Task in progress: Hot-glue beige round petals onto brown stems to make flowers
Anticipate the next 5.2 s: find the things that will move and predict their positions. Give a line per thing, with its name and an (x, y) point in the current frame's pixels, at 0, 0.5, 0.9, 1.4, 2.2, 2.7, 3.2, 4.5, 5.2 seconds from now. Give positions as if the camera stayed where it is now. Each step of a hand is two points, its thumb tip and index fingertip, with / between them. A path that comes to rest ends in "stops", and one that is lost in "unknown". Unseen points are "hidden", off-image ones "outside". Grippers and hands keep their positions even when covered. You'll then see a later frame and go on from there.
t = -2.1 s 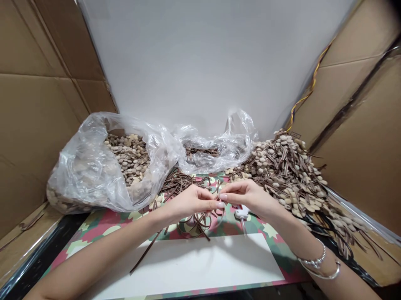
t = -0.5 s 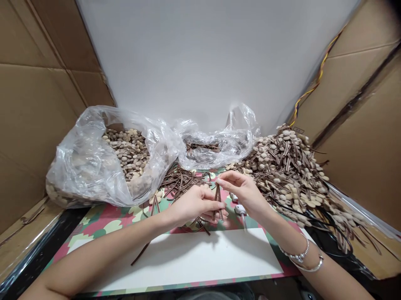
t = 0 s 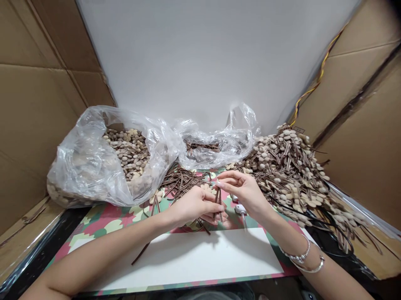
folded brown cord stem: (219, 199) (218, 198) (219, 197) (219, 199) (221, 195) (221, 197) (220, 197) (233, 190) (230, 196)
beige round-petal flower: (209, 189) (209, 189) (209, 189) (209, 189) (209, 189) hidden hidden (210, 192) (208, 179)
left hand: (229, 209)/(226, 216) (229, 209)/(228, 214) (229, 210)/(228, 216) (227, 202)/(225, 212) (232, 215)/(232, 218) (228, 200)/(225, 209) (225, 195)/(226, 210) (214, 187)/(211, 189) (208, 174)/(205, 175)
right hand: (219, 184)/(219, 179) (220, 180)/(219, 178) (220, 181)/(220, 179) (219, 183)/(219, 180) (222, 179)/(223, 177) (222, 181)/(221, 179) (222, 187)/(219, 195) (232, 187)/(230, 192) (227, 191)/(224, 197)

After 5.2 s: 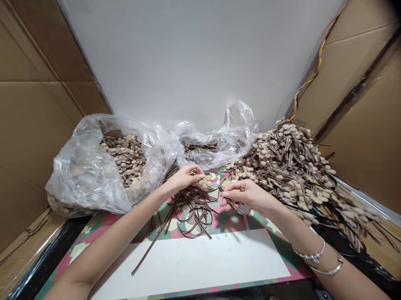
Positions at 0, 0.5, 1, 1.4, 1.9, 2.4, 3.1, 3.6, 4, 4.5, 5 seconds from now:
folded brown cord stem: (228, 198) (224, 202) (225, 202) (224, 201) (225, 199) (221, 195) (222, 197) (224, 199) (223, 197) (225, 199) (222, 196)
beige round-petal flower: (206, 181) (212, 182) (216, 184) (217, 184) (218, 182) (218, 183) stops
left hand: (206, 176)/(203, 177) (213, 176)/(210, 178) (214, 178)/(213, 180) (215, 179)/(217, 177) (218, 185)/(215, 179) (217, 185)/(215, 180) (220, 188)/(216, 182) (221, 190)/(218, 184) (220, 190)/(219, 185) (218, 187)/(216, 183) (221, 192)/(218, 184)
right hand: (224, 194)/(222, 200) (220, 192)/(222, 190) (220, 190)/(229, 188) (220, 190)/(229, 189) (222, 191)/(227, 188) (226, 192)/(226, 198) (226, 193)/(229, 198) (224, 192)/(225, 194) stops

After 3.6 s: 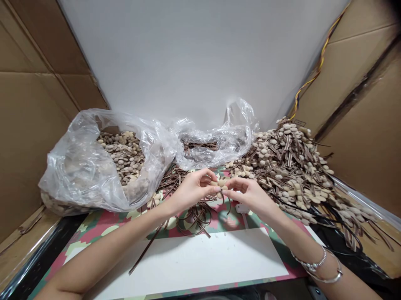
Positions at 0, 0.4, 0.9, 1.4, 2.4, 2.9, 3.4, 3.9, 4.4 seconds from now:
folded brown cord stem: (224, 197) (223, 196) (226, 198) (222, 195) (221, 205) (219, 195) (216, 192) (235, 173) hidden
beige round-petal flower: (221, 184) (221, 184) (221, 184) (221, 183) (225, 189) (220, 176) (215, 173) (242, 153) hidden
left hand: (221, 189)/(218, 183) (220, 189)/(219, 184) (219, 186)/(216, 181) (221, 191)/(218, 183) (223, 187)/(219, 176) (220, 188)/(226, 191) (224, 199)/(221, 202) (220, 199)/(219, 202) (168, 188)/(169, 193)
right hand: (224, 191)/(225, 193) (225, 189)/(225, 193) (224, 194)/(225, 192) (224, 191)/(224, 194) (229, 193)/(228, 189) (224, 171)/(225, 170) (221, 168)/(221, 168) (251, 147)/(249, 148) (290, 114)/(291, 112)

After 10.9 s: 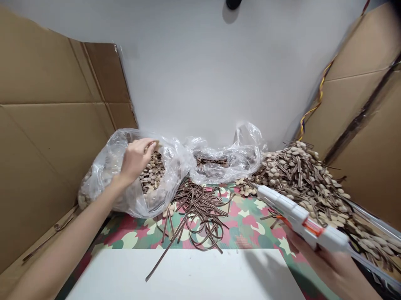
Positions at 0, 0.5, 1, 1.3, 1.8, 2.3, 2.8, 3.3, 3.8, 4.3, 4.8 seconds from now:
white hot glue gun: (302, 222) (265, 237) (255, 239) (253, 238) (253, 237) (252, 236) (252, 237) (253, 234) (252, 233) (251, 233) (257, 222)
beige round-petal flower: (155, 145) (213, 204) (211, 207) (212, 208) (213, 208) (212, 205) (210, 202) (213, 208) (211, 205) (209, 204) (200, 186)
left hand: (155, 148)/(157, 144) (213, 198)/(217, 201) (209, 203)/(213, 210) (210, 204)/(213, 215) (209, 204)/(212, 216) (207, 203)/(209, 216) (206, 201)/(209, 211) (210, 205)/(211, 217) (208, 203)/(207, 216) (205, 201)/(205, 214) (199, 185)/(202, 189)
right hand: (288, 237)/(282, 232) (249, 244)/(247, 243) (241, 244)/(241, 242) (241, 244)/(240, 243) (239, 244)/(241, 246) (240, 245)/(242, 247) (240, 245)/(243, 249) (240, 244)/(241, 244) (241, 244)/(242, 247) (242, 244)/(243, 247) (257, 230)/(256, 228)

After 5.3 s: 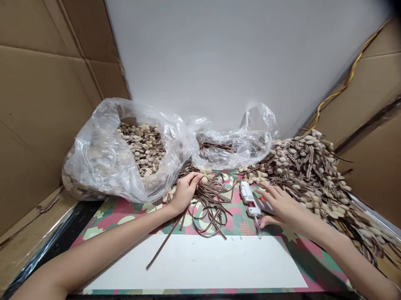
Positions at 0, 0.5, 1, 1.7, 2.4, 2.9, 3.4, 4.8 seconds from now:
beige round-petal flower: (205, 175) (203, 171) (230, 199) (244, 192) (237, 196) (205, 159) (208, 155) (203, 149)
left hand: (202, 175)/(205, 178) (200, 172)/(203, 176) (225, 192)/(228, 203) (240, 188)/(241, 197) (234, 192)/(234, 200) (205, 157)/(206, 164) (206, 154)/(209, 159) (201, 148)/(204, 155)
right hand: (256, 218)/(252, 195) (219, 230)/(216, 237) (229, 180)/(227, 182) (236, 176)/(232, 176) (233, 186)/(232, 178) (212, 180)/(203, 181) (221, 181)/(212, 173) (206, 195)/(199, 196)

